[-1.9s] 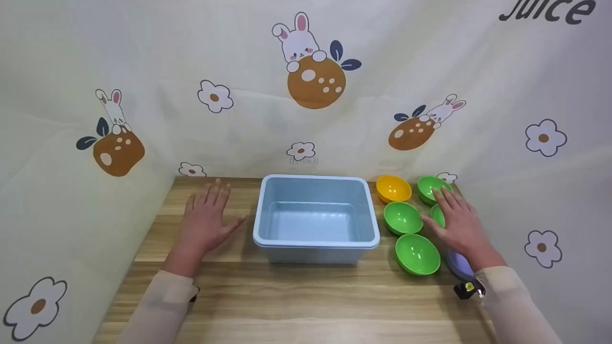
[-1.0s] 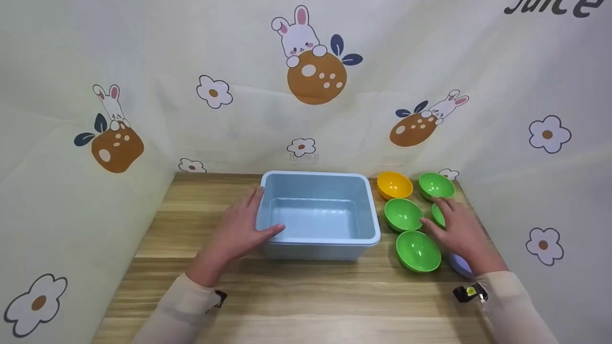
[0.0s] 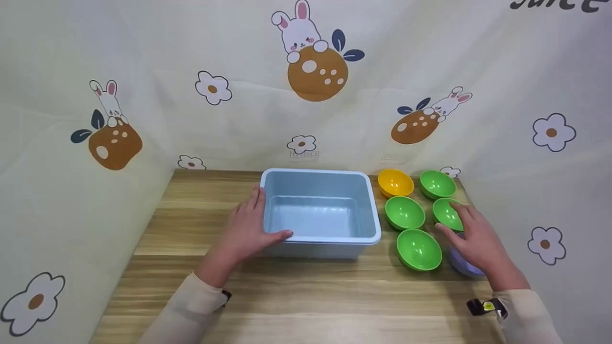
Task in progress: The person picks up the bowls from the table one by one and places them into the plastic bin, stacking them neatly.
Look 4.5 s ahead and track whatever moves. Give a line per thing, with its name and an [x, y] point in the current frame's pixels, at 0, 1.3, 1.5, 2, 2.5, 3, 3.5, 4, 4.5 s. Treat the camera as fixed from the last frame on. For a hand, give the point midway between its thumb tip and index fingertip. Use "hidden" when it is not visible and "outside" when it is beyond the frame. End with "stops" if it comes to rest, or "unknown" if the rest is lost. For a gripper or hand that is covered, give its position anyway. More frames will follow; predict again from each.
purple bowl: [467, 260] [469, 253] [469, 253] [469, 253] [473, 252] [474, 241] [461, 223] [441, 211] [420, 201]
right hand: [439, 217] [462, 249] [463, 252] [463, 253] [468, 250] [469, 241] [457, 222] [435, 209] [415, 200]

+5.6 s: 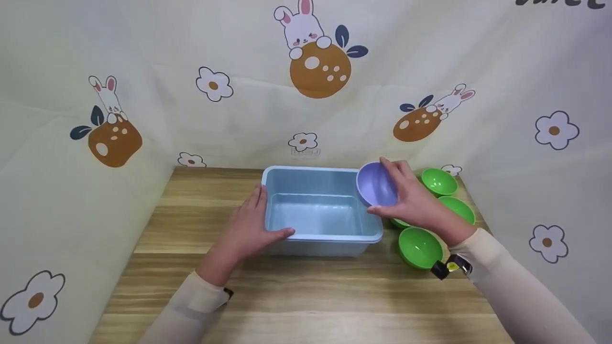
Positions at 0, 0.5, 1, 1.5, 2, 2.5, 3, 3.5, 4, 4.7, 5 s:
purple bowl: [379, 185] [358, 183] [339, 185] [324, 183] [314, 182] [308, 183] [302, 185] [296, 192] [292, 199] [289, 207] [289, 211]
right hand: [369, 187] [349, 186] [330, 188] [314, 186] [304, 185] [298, 187] [291, 189] [287, 196] [282, 204] [280, 212] [281, 214]

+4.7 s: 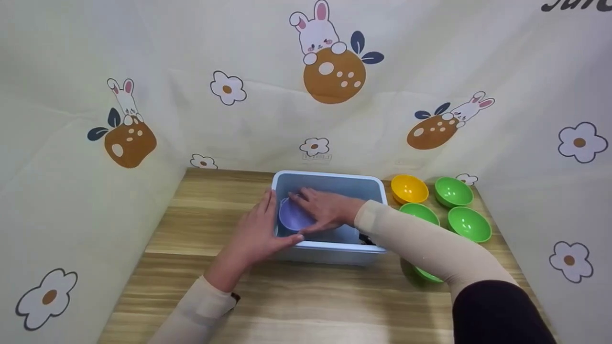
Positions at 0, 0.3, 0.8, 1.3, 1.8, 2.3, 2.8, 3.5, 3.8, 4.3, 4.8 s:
right hand: [289, 217] [290, 219] [290, 222] [290, 222] [293, 216] [315, 196] [362, 203] [407, 220] [419, 228] [427, 234] [429, 243]

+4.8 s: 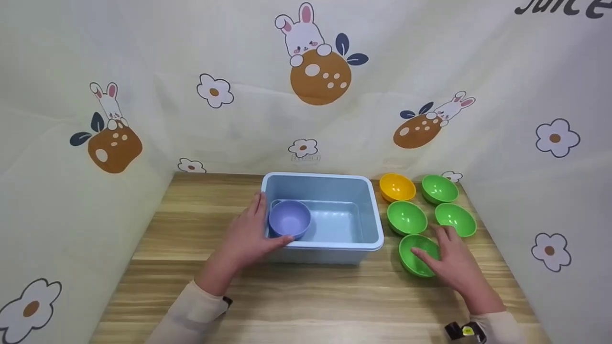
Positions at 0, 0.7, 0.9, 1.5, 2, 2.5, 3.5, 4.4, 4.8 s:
green bowl: [421, 256] [419, 253] [419, 253] [418, 254] [418, 255] [419, 246] [408, 212] [371, 192] [352, 188]
right hand: [418, 239] [414, 250] [415, 252] [412, 252] [411, 253] [414, 247] [402, 214] [362, 198] [344, 193]

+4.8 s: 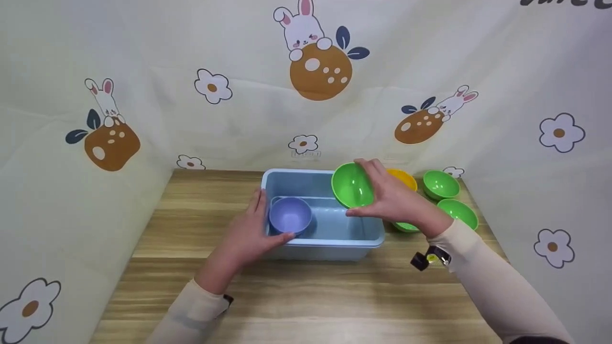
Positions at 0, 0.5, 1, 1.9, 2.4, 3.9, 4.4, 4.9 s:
green bowl: [354, 186] [339, 186] [323, 187] [302, 192] [296, 196] [289, 210] stops
right hand: [345, 190] [329, 190] [313, 192] [295, 196] [289, 202] [283, 216] stops

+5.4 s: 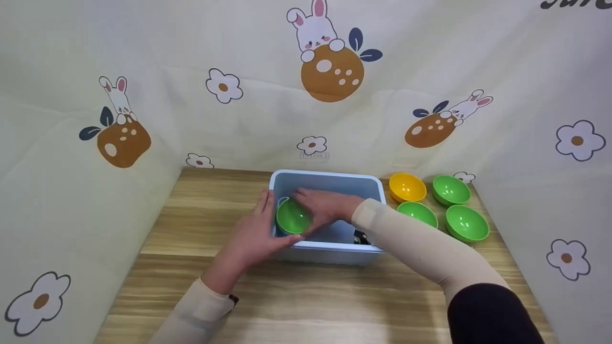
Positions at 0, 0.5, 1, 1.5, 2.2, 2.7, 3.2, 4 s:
right hand: [291, 220] [299, 214] [331, 196] [387, 198] [442, 209] [455, 219] [465, 222] [460, 221]

